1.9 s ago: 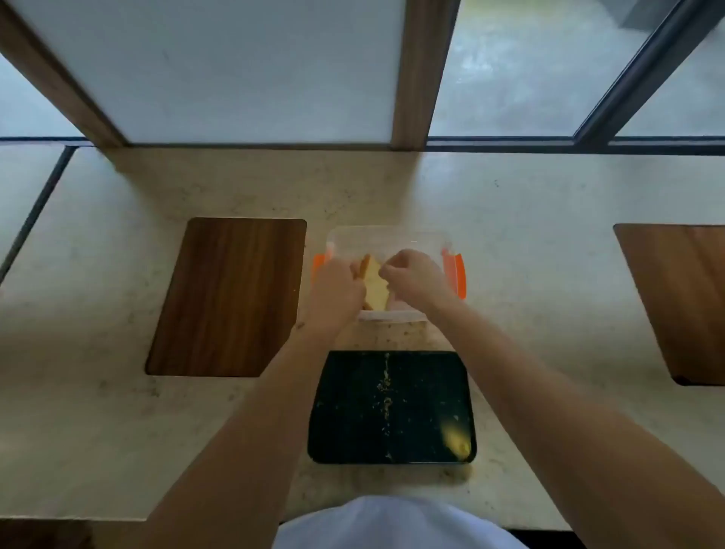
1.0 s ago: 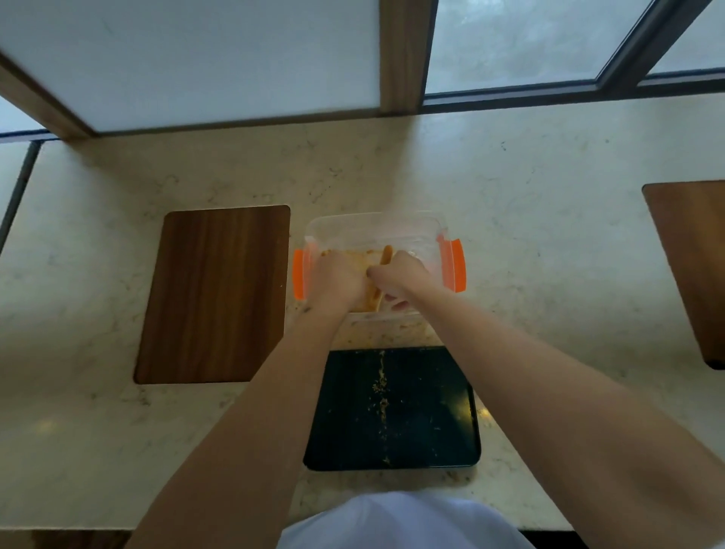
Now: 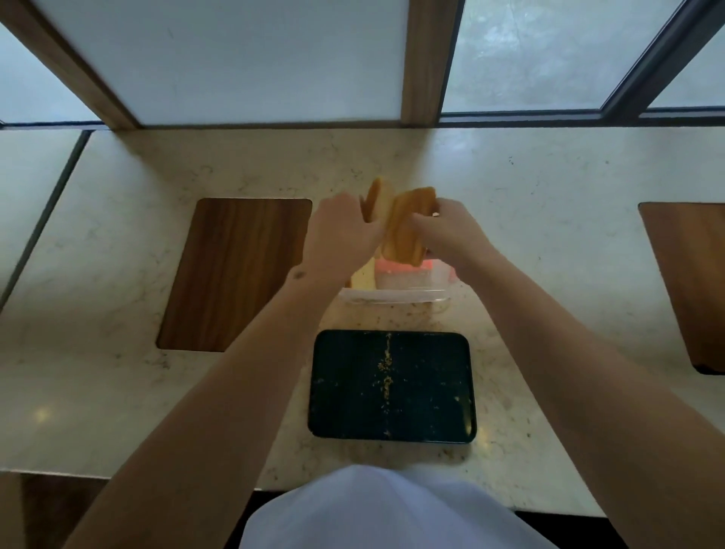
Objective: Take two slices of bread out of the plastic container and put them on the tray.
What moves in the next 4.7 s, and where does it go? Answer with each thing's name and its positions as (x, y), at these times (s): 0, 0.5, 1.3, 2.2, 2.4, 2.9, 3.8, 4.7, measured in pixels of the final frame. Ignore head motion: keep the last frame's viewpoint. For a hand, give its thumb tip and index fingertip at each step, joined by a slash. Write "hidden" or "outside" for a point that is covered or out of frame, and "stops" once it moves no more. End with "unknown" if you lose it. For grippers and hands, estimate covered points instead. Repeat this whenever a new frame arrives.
brown crust bread slice: (408, 226) (376, 376) (350, 367) (338, 355) (340, 355) (349, 354) stops
pale bread slice: (377, 204) (326, 388) (278, 405) (280, 391) (282, 393) (306, 401) (338, 403) (338, 409)
left hand: (379, 213)/(375, 226) (323, 390)/(318, 385) (274, 410)/(268, 419) (275, 396)/(269, 402) (277, 398)/(271, 402) (296, 406)/(292, 411) (309, 400)/(311, 387) (315, 416)/(299, 416)
right hand: (413, 223)/(405, 221) (378, 369)/(375, 358) (355, 362)/(362, 356) (337, 372)/(340, 376) (337, 372)/(344, 383) (327, 400)/(340, 370) (354, 409)/(368, 404) (353, 412)/(365, 406)

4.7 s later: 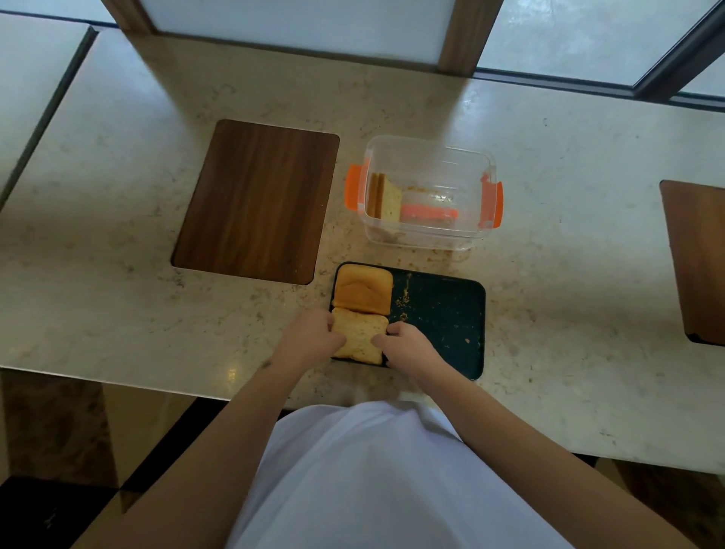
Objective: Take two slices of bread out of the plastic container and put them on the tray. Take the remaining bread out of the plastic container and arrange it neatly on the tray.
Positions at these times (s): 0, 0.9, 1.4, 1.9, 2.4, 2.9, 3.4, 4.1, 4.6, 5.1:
pale bread slice: (390, 200) hidden hidden (417, 190) (415, 204) (468, 147) (459, 338) (453, 303) stops
pale bread slice: (373, 196) hidden hidden (412, 181) (404, 183) (432, 147) (381, 331) (390, 335) (388, 330) (408, 324)
left hand: (336, 341)/(323, 336) (404, 186)/(405, 193) (404, 186)/(408, 193) (406, 197)/(397, 200) (394, 191)/(397, 195) (431, 143)/(429, 135) (373, 326)/(369, 309) (381, 333)/(379, 322) (379, 327)/(379, 313) (397, 321)/(403, 313)
right hand: (373, 340)/(382, 339) (416, 205)/(412, 205) (409, 214)/(405, 212) (411, 198)/(410, 208) (420, 205)/(417, 211) (477, 138)/(481, 140) (468, 342)/(466, 340) (464, 298)/(452, 292) (446, 315)/(455, 273) (471, 324)/(460, 301)

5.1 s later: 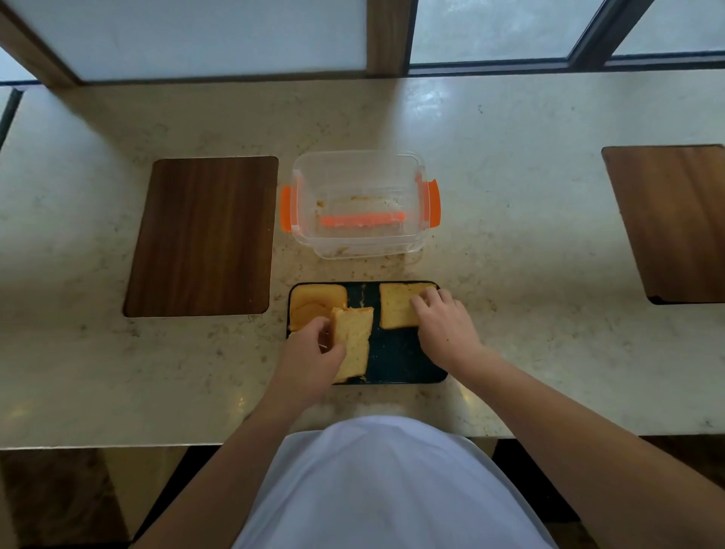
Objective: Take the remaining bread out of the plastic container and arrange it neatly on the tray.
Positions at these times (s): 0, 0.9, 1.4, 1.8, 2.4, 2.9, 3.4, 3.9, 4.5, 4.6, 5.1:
pale bread slice: (351, 342) (409, 357) (413, 356) (415, 355) (408, 355) stops
left hand: (344, 339)/(348, 330) (380, 351)/(370, 338) (389, 345)/(379, 332) (390, 343)/(384, 331) (331, 317)/(329, 304) (293, 318)/(296, 310) (306, 314)/(305, 306) (295, 349)/(291, 337) (308, 356)/(304, 342) (309, 353)/(305, 340) (316, 316)/(314, 305)
right hand: (430, 325)/(416, 303) (425, 345)/(429, 339) (434, 342)/(437, 334) (437, 347)/(439, 336) (391, 317)/(402, 297) (335, 318)/(342, 320) (342, 318)/(355, 315) (339, 353)/(354, 340) (348, 360)/(358, 349) (353, 362)/(358, 357) (349, 318)/(360, 301)

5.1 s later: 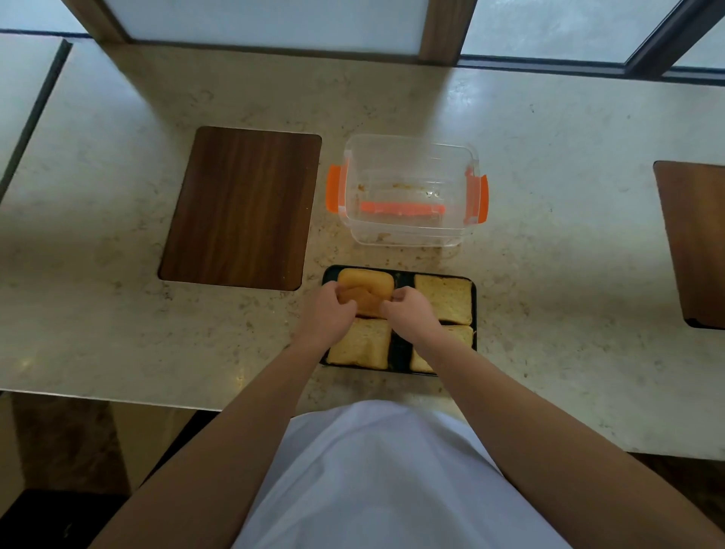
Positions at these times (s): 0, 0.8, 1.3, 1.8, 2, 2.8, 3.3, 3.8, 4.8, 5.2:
pale bread slice: (360, 343) (360, 343) (361, 341) (346, 341) (345, 341) (360, 333) stops
pale bread slice: (444, 299) (444, 299) (444, 299) (444, 299) (444, 299) (442, 297) (428, 297) (429, 297) (440, 299) (440, 299)
left hand: (351, 300)/(349, 288) (343, 308)/(344, 298) (343, 339)/(336, 325) (333, 341)/(334, 340) (329, 338)/(317, 335) (422, 298)/(408, 283) (412, 293)/(398, 283) (410, 293)/(398, 283) (425, 341)/(424, 344) (408, 335)/(409, 339)
right hand: (384, 305)/(393, 290) (386, 313)/(393, 295) (384, 347)/(388, 331) (371, 347)/(373, 338) (370, 348)/(373, 354) (461, 307)/(474, 296) (446, 305)/(458, 293) (446, 305)/(456, 293) (464, 340)/(471, 329) (448, 339)/(455, 329)

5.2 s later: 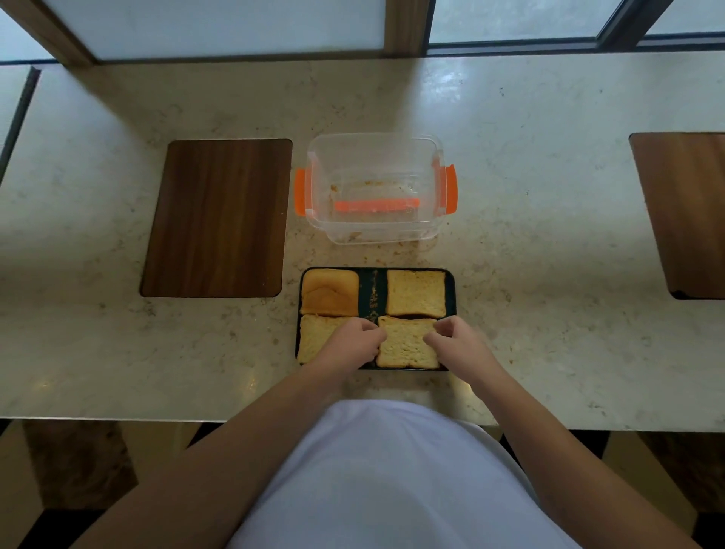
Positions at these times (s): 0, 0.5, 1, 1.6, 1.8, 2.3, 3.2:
left hand: (386, 331)/(387, 335) (392, 307)/(385, 292) (389, 308)/(386, 298) (390, 303)/(393, 296) (318, 294)/(320, 286) (306, 290)/(307, 300) (313, 289)/(316, 291)
right hand: (427, 332)/(434, 322) (428, 308)/(442, 292) (425, 308)/(437, 294) (437, 308)/(443, 296) (386, 306)/(394, 290) (349, 314)/(364, 301) (353, 310)/(366, 295)

